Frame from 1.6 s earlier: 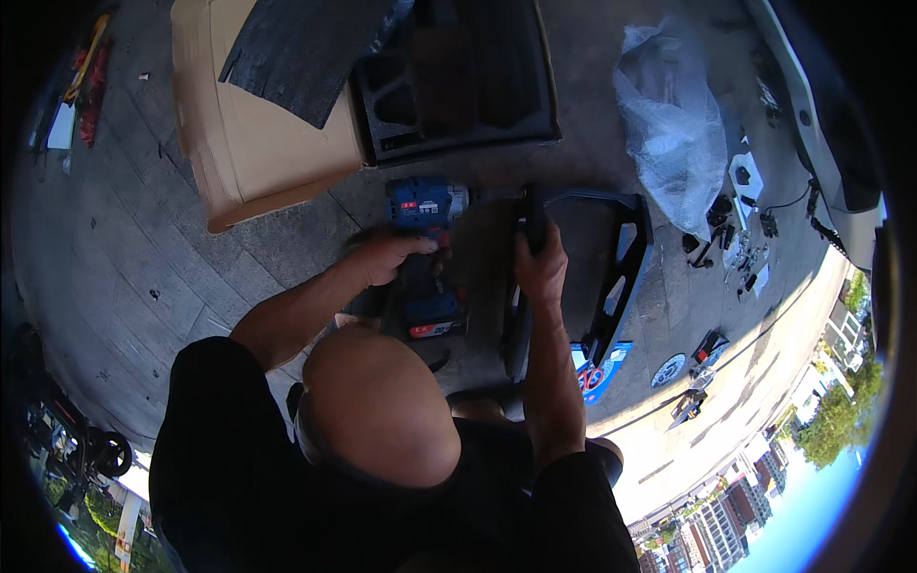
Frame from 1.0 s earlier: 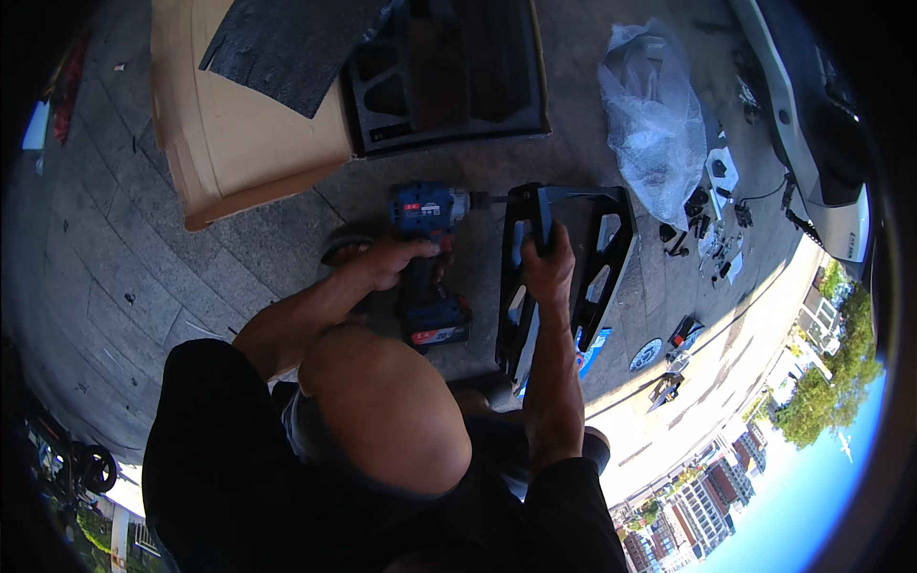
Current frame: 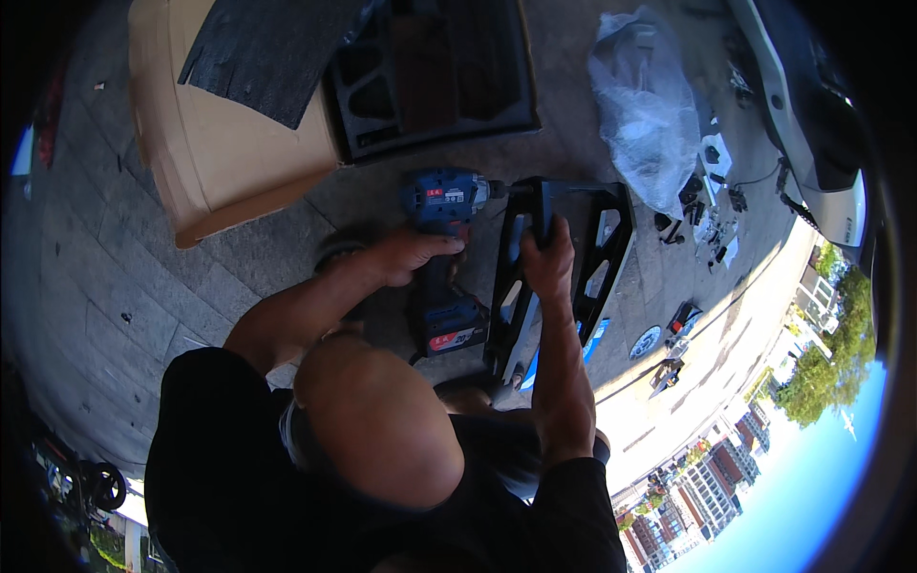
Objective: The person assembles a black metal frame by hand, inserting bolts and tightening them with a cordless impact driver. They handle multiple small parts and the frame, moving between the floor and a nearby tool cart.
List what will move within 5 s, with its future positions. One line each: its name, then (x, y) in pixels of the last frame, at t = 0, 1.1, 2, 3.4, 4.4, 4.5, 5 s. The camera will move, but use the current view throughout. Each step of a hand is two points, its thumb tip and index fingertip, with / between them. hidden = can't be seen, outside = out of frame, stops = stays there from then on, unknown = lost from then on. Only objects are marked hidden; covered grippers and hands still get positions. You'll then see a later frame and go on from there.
blue cordless impact driver: (443, 246) (441, 244) (408, 253) (437, 250) (486, 270) (478, 268) (467, 255)
black metal frame: (559, 269) (562, 270) (565, 275) (571, 272) (579, 268) (577, 268) (573, 274)
left hand: (458, 245)/(464, 240) (457, 248)/(465, 234) (415, 251)/(422, 246) (452, 260)/(455, 247) (498, 296)/(485, 268) (492, 291)/(480, 267) (483, 273)/(476, 259)
right hand: (530, 234)/(543, 221) (524, 237)/(538, 222) (537, 240)/(550, 225) (547, 247)/(563, 229) (586, 262)/(590, 248) (586, 261)/(589, 247) (569, 261)/(571, 247)

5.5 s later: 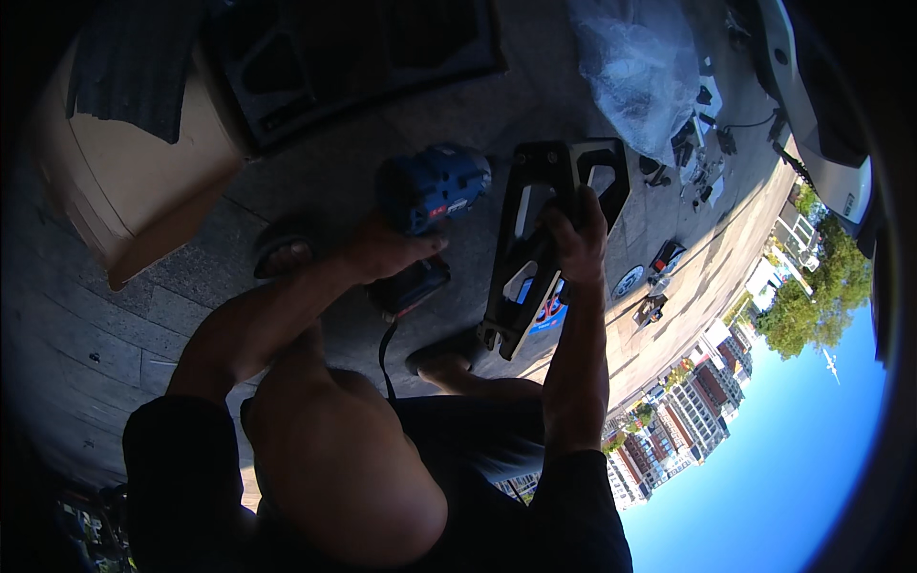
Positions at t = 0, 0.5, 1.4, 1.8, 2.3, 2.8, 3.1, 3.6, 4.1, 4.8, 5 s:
blue cordless impact driver: (424, 222) (422, 222) (419, 217) (419, 218) (428, 219) (371, 221) (335, 223) (320, 225) (303, 227) (350, 245) (350, 245)
black metal frame: (552, 233) (551, 235) (547, 230) (548, 232) (551, 230) (540, 227) (529, 218) stops
left hand: (443, 246)/(438, 226) (440, 246)/(435, 222) (443, 231)/(442, 216) (446, 233)/(445, 215) (451, 223)/(450, 216) (382, 219)/(388, 206) (343, 218)/(344, 201) (318, 216)/(315, 188) (305, 200)/(280, 191) (621, 351)/(600, 315) (586, 362)/(581, 355)
right hand: (550, 211)/(556, 194) (547, 207)/(553, 194) (528, 206)/(548, 184) (536, 200)/(547, 185) (530, 200)/(537, 188) (501, 198)/(514, 178) (480, 187)/(499, 159) (537, 194)/(559, 163) (573, 302)/(582, 286) (681, 382)/(667, 323) (574, 403)/(580, 365)

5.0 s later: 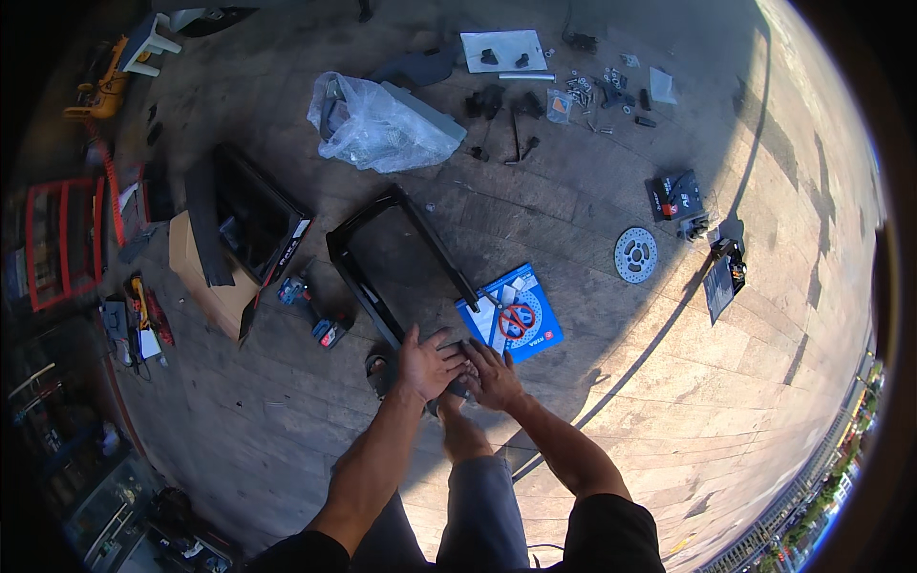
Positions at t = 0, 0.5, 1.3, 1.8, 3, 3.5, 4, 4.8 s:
red-handled scissors: (510, 317) (510, 317) (510, 317) (507, 313) (632, 272) (690, 335) (593, 422) (623, 160)
blue brake disc box: (510, 315) (510, 315) (510, 315) (510, 315) (581, 263) (656, 356) (616, 300) (616, 300)
left hand: (420, 329)/(456, 333) (329, 448)/(329, 447) (322, 547)/(317, 538) (474, 325)/(457, 313) (466, 319)/(462, 327) (476, 323)/(469, 330) (538, 430)/(527, 419) (471, 292)/(464, 275)
right hand: (461, 379)/(470, 344) (528, 526)/(532, 518) (527, 508)/(531, 496) (517, 323)/(519, 307) (620, 281)/(618, 273) (693, 341)/(693, 332) (575, 429)/(570, 438) (615, 189)/(609, 197)

